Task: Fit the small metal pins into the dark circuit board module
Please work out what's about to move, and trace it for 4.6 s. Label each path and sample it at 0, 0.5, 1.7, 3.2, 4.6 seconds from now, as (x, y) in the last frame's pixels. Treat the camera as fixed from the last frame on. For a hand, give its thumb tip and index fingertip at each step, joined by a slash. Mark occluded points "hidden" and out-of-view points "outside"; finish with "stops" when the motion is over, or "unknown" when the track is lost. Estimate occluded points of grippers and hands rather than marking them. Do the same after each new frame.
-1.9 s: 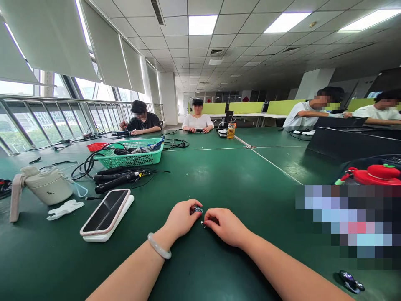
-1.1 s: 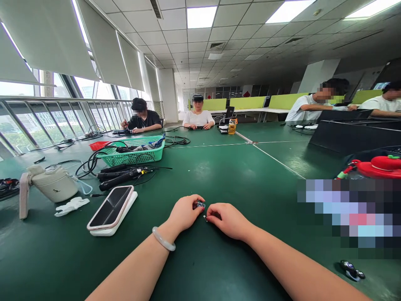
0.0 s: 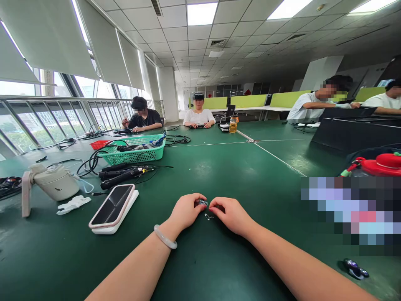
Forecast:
left hand: (205, 205)/(206, 201) (211, 208)/(208, 205) (215, 202)/(209, 203) (210, 199)/(206, 196) (209, 203)/(208, 198)
right hand: (212, 207)/(210, 212) (214, 201)/(209, 203) (213, 201)/(208, 201) (216, 208)/(211, 205) (214, 209)/(211, 213)

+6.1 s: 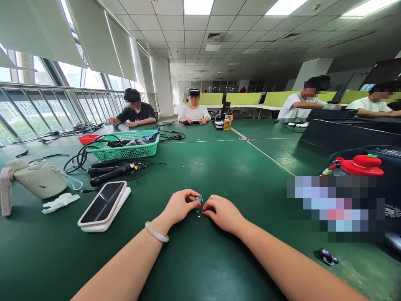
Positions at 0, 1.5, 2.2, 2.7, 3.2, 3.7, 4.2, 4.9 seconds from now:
left hand: (200, 204)/(200, 198) (199, 203)/(200, 197) (200, 202)/(200, 197) (199, 200)/(200, 196) (200, 202)/(200, 197) (203, 208)/(202, 202) (201, 204)/(202, 198) (205, 204)/(208, 199)
right hand: (206, 212)/(204, 213) (200, 214)/(197, 212) (202, 210)/(201, 214) (202, 208)/(201, 213) (207, 207)/(206, 211) (208, 198)/(206, 203) (209, 199)/(203, 197) (198, 208)/(203, 205)

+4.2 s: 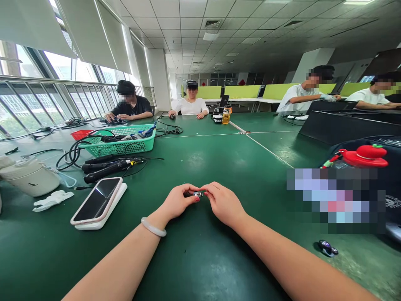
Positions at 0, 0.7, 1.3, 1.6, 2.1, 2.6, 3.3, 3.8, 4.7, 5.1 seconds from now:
small dark circuit board module: (199, 194) (195, 196) (160, 189) (145, 186) (145, 181) (200, 193) (193, 191) (193, 187) (193, 190) (198, 192)
left hand: (199, 199)/(200, 193) (203, 198)/(206, 193) (144, 185)/(146, 182) (146, 187)/(145, 183) (149, 181)/(151, 180) (204, 193)/(207, 189) (195, 191)/(199, 189) (195, 191)/(197, 184) (192, 191)/(197, 185) (196, 196)/(202, 190)
right hand: (207, 193)/(201, 191) (196, 202)/(201, 200) (205, 198)/(204, 202) (205, 199)/(204, 203) (205, 200)/(203, 204) (200, 206)/(201, 201) (202, 207)/(201, 208) (203, 200)/(201, 204) (204, 201)/(199, 200) (204, 195)/(201, 196)

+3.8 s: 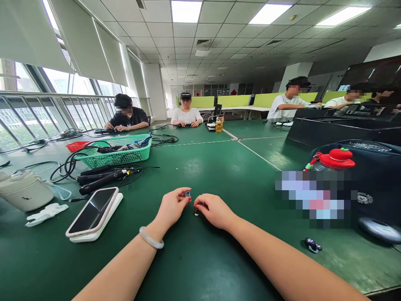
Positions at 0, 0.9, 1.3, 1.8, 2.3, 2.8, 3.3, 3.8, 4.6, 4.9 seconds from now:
small dark circuit board module: (187, 194) (188, 197) (192, 199) (195, 200) (195, 200) (195, 200) (196, 204) (186, 199) (193, 205) (193, 203)
left hand: (189, 198)/(191, 191) (187, 198)/(192, 192) (191, 202)/(196, 197) (196, 204)/(196, 196) (196, 204)/(197, 192) (196, 205)/(198, 192) (195, 207)/(200, 196) (187, 201)/(189, 197) (197, 211)/(194, 205) (195, 208)/(192, 202)
right hand: (197, 206)/(195, 210) (199, 207)/(194, 207) (199, 201)/(196, 202) (197, 199)/(198, 201) (198, 199)/(197, 200) (200, 199)/(198, 200) (199, 202)/(197, 204) (199, 212)/(199, 214) (199, 204)/(197, 208) (199, 204)/(198, 206)

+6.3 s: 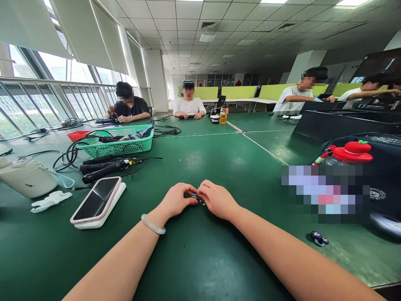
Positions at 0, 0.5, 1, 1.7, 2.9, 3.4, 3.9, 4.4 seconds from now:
small metal pin: (204, 204) (204, 204) (204, 204) (204, 204) (203, 205) (207, 194) (208, 190) (205, 191)
left hand: (196, 201)/(198, 195) (194, 198)/(195, 193) (195, 196)/(195, 191) (201, 194)/(199, 189) (199, 195)/(197, 189) (200, 201)/(198, 194) stops
right hand: (201, 195)/(199, 197) (200, 201)/(198, 201) (201, 197)/(200, 197) (201, 192)/(203, 196) (208, 201)/(207, 205) (211, 191)/(210, 195) (213, 191)/(211, 188) (209, 189)/(208, 193)

